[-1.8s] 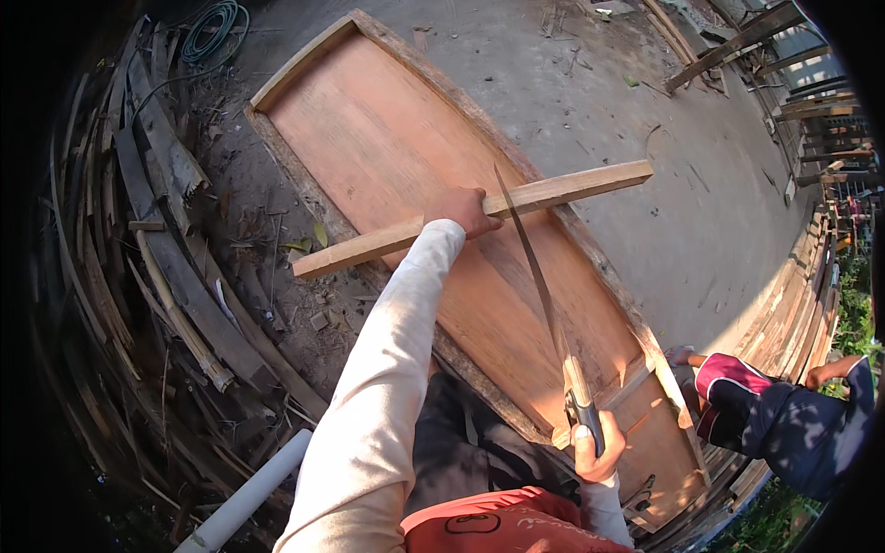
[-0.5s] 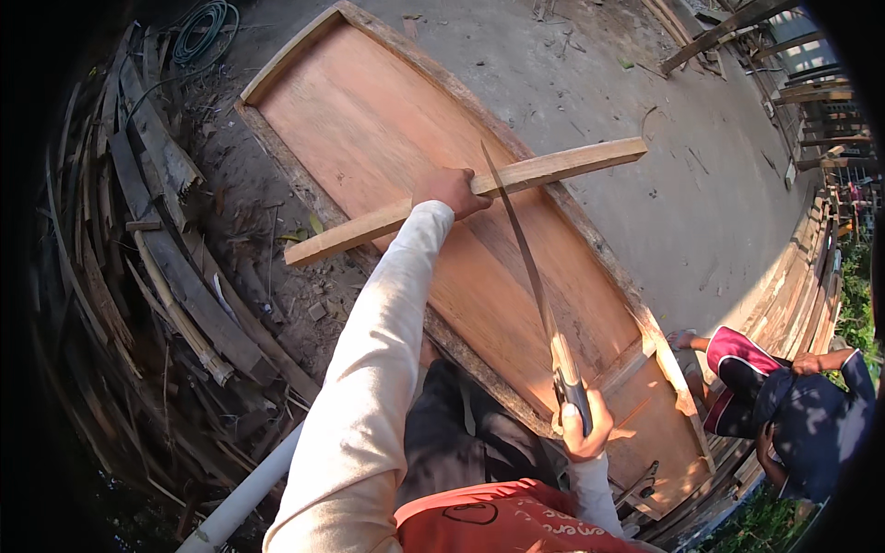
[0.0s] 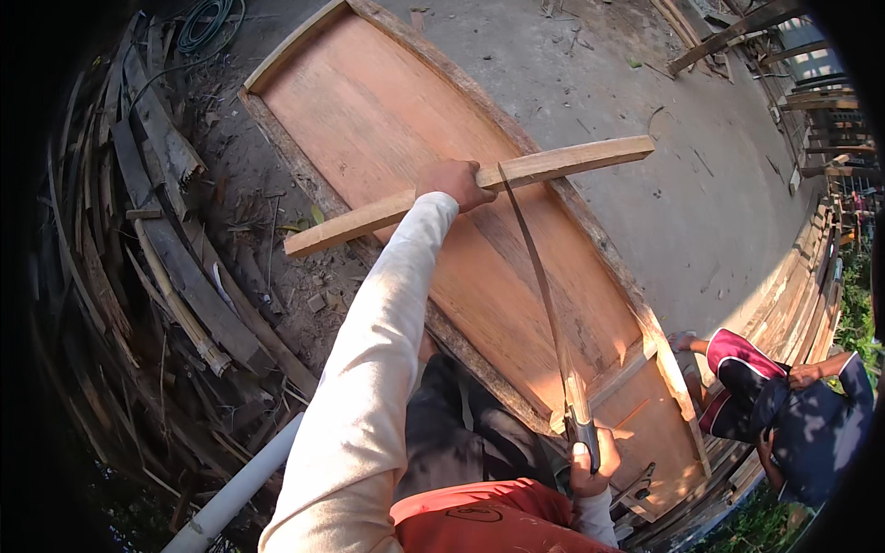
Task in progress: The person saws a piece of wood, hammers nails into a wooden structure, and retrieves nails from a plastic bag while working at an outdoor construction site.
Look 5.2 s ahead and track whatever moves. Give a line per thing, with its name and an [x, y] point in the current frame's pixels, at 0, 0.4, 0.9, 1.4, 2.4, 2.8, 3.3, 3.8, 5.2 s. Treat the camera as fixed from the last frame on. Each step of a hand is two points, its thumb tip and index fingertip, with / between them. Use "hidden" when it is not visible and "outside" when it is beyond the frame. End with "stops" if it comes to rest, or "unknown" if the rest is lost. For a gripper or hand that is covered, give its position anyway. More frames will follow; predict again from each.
hand saw: [552, 318] [547, 307] [549, 318] [531, 273] [515, 213] [502, 212] [511, 219] [524, 246] [537, 293]
right hand: [574, 424]/[577, 409] [575, 408]/[574, 397] [574, 423]/[575, 410] [559, 385]/[562, 383] [544, 301]/[553, 308] [532, 305]/[542, 310] [544, 312]/[552, 314] [554, 339]/[561, 343] [565, 396]/[566, 388]

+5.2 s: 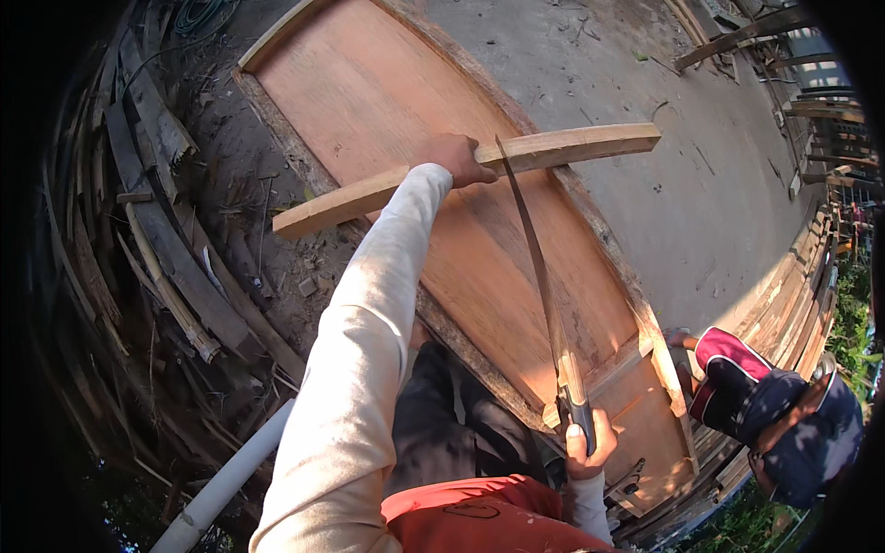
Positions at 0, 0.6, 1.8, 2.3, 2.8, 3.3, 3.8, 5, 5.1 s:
hand saw: [545, 290] [533, 231] [553, 297] [519, 227] [497, 213] [513, 254] [516, 293] [521, 218] [545, 321]
wooden beam: [467, 165] [471, 165] [476, 172] [473, 198] [455, 186] [455, 191] [443, 187] [479, 180] [470, 188]
left hand: [486, 178]/[466, 157] [493, 179]/[472, 158] [496, 182]/[473, 169] [493, 205]/[470, 189] [478, 198]/[457, 185] [482, 196]/[460, 184] [467, 195]/[450, 181] [495, 204]/[473, 185] [488, 206]/[466, 187]
right hand: [570, 402]/[570, 393] [565, 347]/[571, 347] [575, 404]/[577, 397] [556, 323]/[562, 324] [538, 320]/[546, 324] [543, 343]/[549, 346] [548, 393]/[549, 386] [551, 316]/[559, 320] [569, 421]/[571, 411]

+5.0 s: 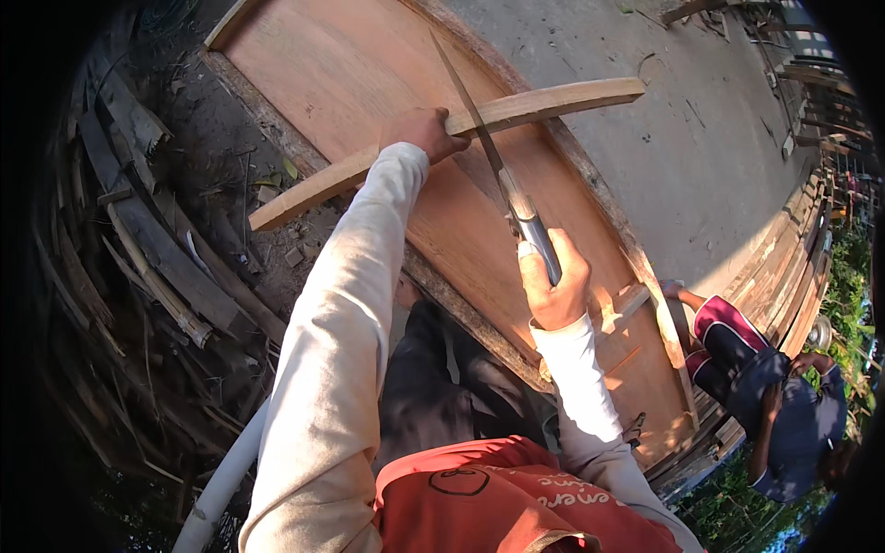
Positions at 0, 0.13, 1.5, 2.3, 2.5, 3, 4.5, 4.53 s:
hand saw: [496, 163] [532, 277] [518, 247] [525, 258] [508, 168] [503, 175] [525, 240] [517, 218]
wooden beam: [448, 127] [439, 136] [434, 133] [444, 132] [463, 138] [459, 149] [435, 121] [432, 109]
left hand: [467, 151]/[442, 133] [460, 154]/[435, 136] [450, 143]/[428, 128] [459, 148]/[433, 133] [469, 147]/[444, 131] [472, 154]/[445, 139] [451, 135]/[426, 115] [451, 130]/[426, 111]
right hand: [538, 271]/[547, 274] [566, 386]/[567, 374] [553, 356]/[556, 344] [550, 368]/[555, 352] [530, 266]/[542, 270] [534, 271]/[544, 274] [564, 348]/[566, 332] [553, 318]/[558, 307]

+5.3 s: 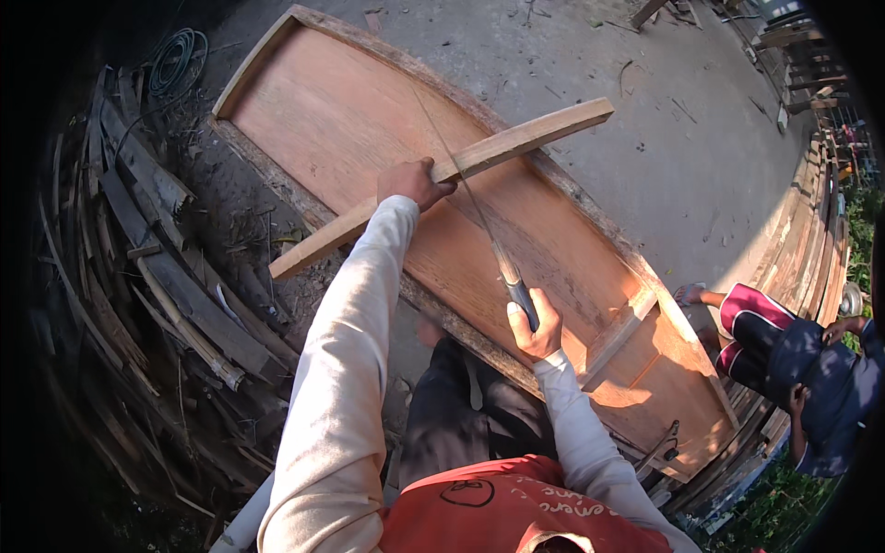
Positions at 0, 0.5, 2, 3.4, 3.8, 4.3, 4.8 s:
hand saw: [485, 224] [533, 173] [552, 218] [535, 173] [531, 200] [522, 129] [528, 132]
wooden beam: [445, 171] [506, 119] [512, 85] [503, 81] [499, 76] [526, 99] [528, 104]
left hand: [456, 190]/[428, 176] [523, 127]/[499, 107] [515, 101]/[500, 83] [519, 95]/[504, 79] [512, 90]/[498, 74] [516, 109]/[502, 91] [513, 138]/[505, 84]
right hand: [515, 305]/[527, 308] [583, 244]/[588, 249] [586, 243]/[588, 247] [571, 187]/[571, 187] [563, 220]/[563, 223] [547, 179]/[553, 180] [567, 197]/[575, 199]

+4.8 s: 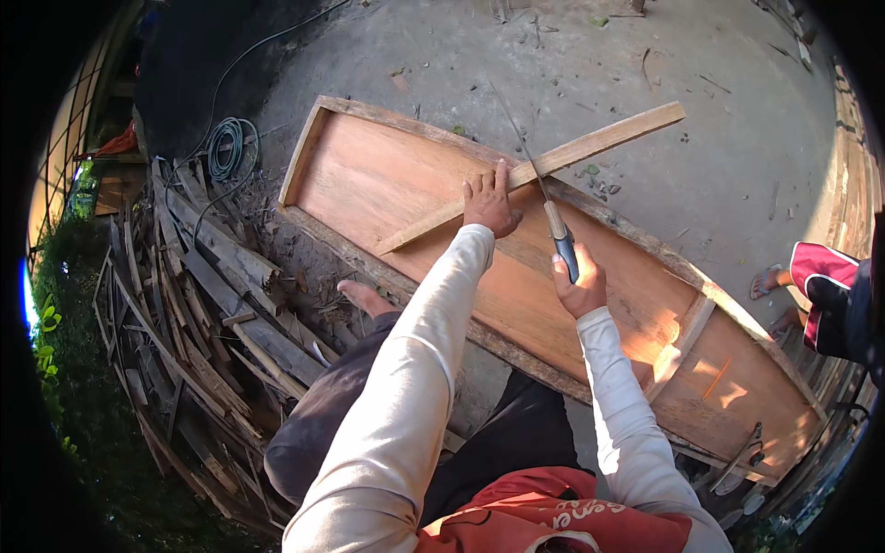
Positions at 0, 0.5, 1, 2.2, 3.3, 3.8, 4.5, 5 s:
hand saw: [542, 188] [529, 187] [557, 234] [563, 250] [634, 277] stops
wooden beam: [523, 174] [606, 119] [624, 110] [630, 123] [137, 318] [226, 464] [333, 240] [433, 195]
pale wooden offcut: hidden hidden hidden hidden [449, 193] [467, 253] [672, 318] [683, 290]
left hand: [518, 208]/[498, 162] [611, 130]/[598, 98] [632, 126]/[626, 103] [628, 139]/[622, 112] [139, 336]/[156, 280] [203, 472]/[216, 444] [342, 270]/[352, 257] [439, 225]/[434, 211]
right hand: [556, 259]/[567, 257] [574, 214]/[589, 213] [625, 255]/[635, 250] [632, 280]/[642, 275] [545, 198]/[540, 168] [511, 292]/[526, 276] [639, 381]/[649, 378] [559, 405]/[571, 406]

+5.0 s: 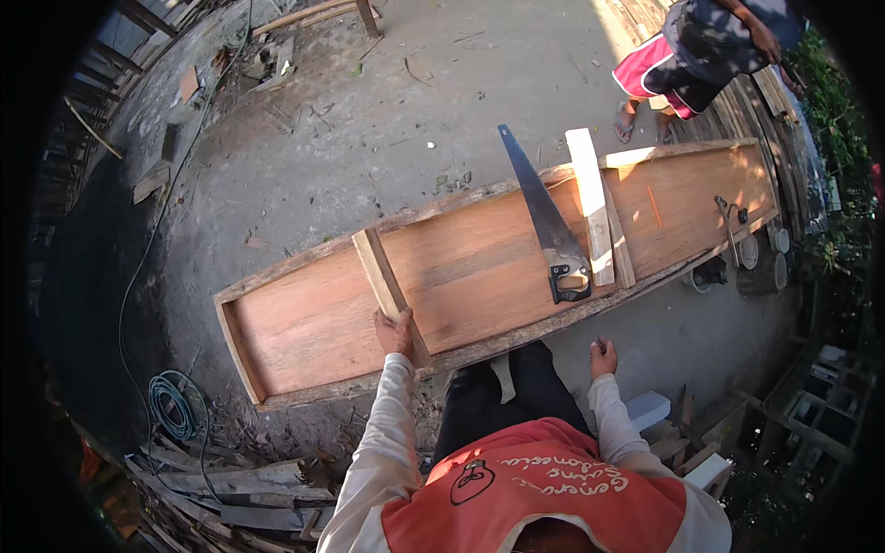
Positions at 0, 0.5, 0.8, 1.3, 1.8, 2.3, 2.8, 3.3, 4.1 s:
wooden beam: [390, 296] [414, 273] [441, 277] [441, 272] [470, 266] [416, 288] [386, 306] [375, 316] [386, 305]
hammer with wooden handle: [729, 229] [729, 229] [729, 229] [737, 236] [751, 218] [629, 264] [464, 308] [472, 326] [500, 314]
left hand: [412, 311]/[399, 306] [439, 290]/[416, 284] [457, 285]/[431, 281] [468, 286]/[441, 291] [465, 290]/[445, 300] [431, 283]/[412, 286] [399, 314]/[376, 299] [381, 327]/[367, 311] [397, 311]/[374, 300]
right hand: [595, 345]/[602, 338] [642, 258]/[648, 253] [689, 272]/[696, 269] [750, 255]/[762, 249] [727, 235]/[732, 232] [613, 283]/[615, 285] [449, 344]/[456, 342] [444, 364]/[450, 365] [478, 348]/[484, 350]

